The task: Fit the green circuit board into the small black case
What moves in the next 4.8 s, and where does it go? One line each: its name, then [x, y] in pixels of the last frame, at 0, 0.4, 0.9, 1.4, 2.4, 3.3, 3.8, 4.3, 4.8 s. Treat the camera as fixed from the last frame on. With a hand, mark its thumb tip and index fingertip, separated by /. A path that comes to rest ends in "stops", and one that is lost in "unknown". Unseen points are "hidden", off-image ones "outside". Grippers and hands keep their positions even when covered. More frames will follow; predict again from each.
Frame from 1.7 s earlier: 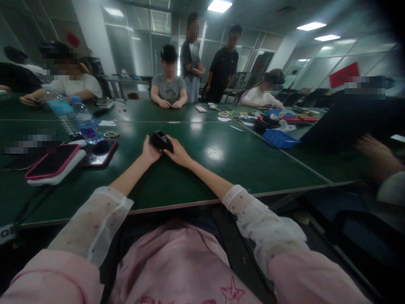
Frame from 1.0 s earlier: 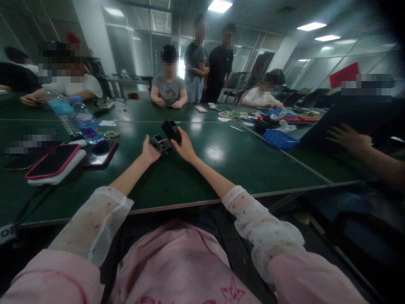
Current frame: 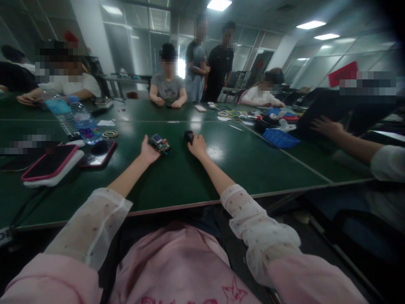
small black case: [190, 138] [190, 138] [188, 136] [170, 129] [165, 142] [164, 142] [165, 138] [168, 133] [194, 128]
right hand: [190, 143]/[194, 134] [191, 143]/[195, 134] [189, 140]/[192, 132] [173, 137]/[175, 122] [168, 147]/[165, 135] [167, 149]/[165, 135] [169, 145]/[167, 132] [172, 140]/[172, 127] [195, 134]/[197, 125]

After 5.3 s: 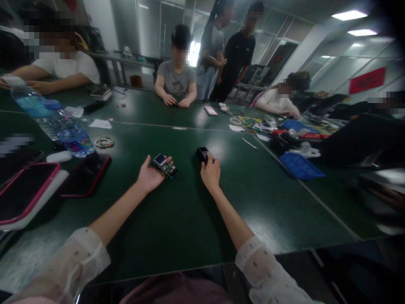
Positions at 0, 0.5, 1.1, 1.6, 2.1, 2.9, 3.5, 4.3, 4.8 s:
small black case: [204, 156] [200, 153] [200, 152] [200, 153] [201, 145] [173, 156] [172, 161] stops
left hand: [152, 155]/[165, 155] [154, 148]/[165, 149] [155, 148]/[167, 149] [155, 148]/[166, 149] [155, 147]/[167, 149] [156, 147]/[171, 150] [155, 146]/[172, 148] [162, 149]/[174, 150] [162, 150]/[174, 151]
right hand: [205, 163]/[209, 154] [202, 159]/[204, 149] [201, 159]/[204, 149] [202, 160]/[204, 149] [201, 155]/[208, 142] [178, 168]/[179, 151] [175, 171]/[175, 154] stops

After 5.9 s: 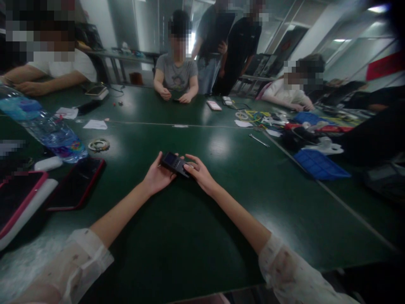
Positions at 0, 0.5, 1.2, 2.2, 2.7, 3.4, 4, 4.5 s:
small black case: [177, 165] [180, 166] [179, 165] [200, 150] [218, 154] stops
right hand: [185, 166]/[185, 156] [188, 165]/[187, 157] [180, 173]/[183, 157] [201, 158]/[207, 146] [215, 157]/[224, 153] stops

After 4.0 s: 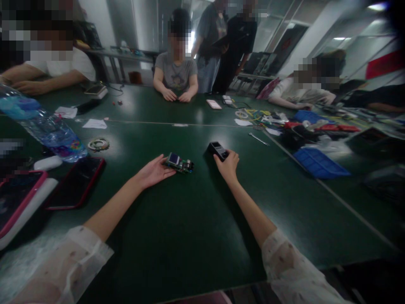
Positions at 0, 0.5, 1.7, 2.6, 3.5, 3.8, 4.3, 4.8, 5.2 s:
small black case: [218, 151] [218, 152] [185, 160] [181, 164] [182, 165] [182, 165] [180, 168] [181, 165] [181, 165]
left hand: [164, 155]/[173, 156] [164, 156]/[173, 157] [165, 156]/[173, 156] [167, 158]/[175, 156] [168, 158]/[174, 158] [168, 156]/[175, 157] [174, 169]/[177, 155] [169, 157]/[176, 156] [168, 158]/[174, 158]
right hand: [216, 155]/[225, 151] [216, 156]/[224, 151] [188, 169]/[189, 154] [185, 173]/[184, 154] [185, 174]/[184, 156] [185, 174]/[185, 157] [187, 176]/[182, 161] [186, 174]/[185, 155] [185, 174]/[185, 156]

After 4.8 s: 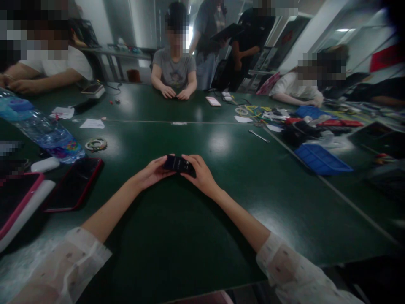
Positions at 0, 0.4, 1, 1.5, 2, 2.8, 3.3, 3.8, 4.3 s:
small black case: [179, 165] [179, 164] [179, 164] [181, 162] [214, 143] [212, 150] [212, 150] stops
left hand: [167, 157]/[173, 155] [165, 157]/[172, 157] [166, 158]/[173, 157] [164, 156]/[172, 156] [163, 156]/[171, 156] [169, 159]/[174, 156] [179, 172]/[177, 160] [170, 168]/[170, 153] [169, 168]/[169, 155]
right hand: [184, 173]/[182, 155] [183, 173]/[183, 155] [183, 173]/[184, 156] [185, 171]/[186, 153] [213, 151]/[224, 139] [211, 156]/[219, 147] [212, 157]/[219, 147] [212, 157]/[220, 147] [212, 153]/[221, 146]

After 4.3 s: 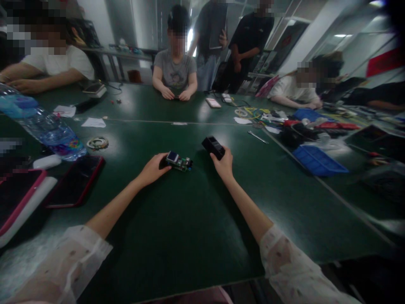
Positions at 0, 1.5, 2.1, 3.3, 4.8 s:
small black case: [214, 148] [178, 162] [178, 162] [179, 161] [185, 155]
right hand: [212, 153]/[221, 146] [184, 171]/[184, 153] [185, 171]/[183, 152] [186, 169]/[185, 151] [189, 166]/[192, 146]

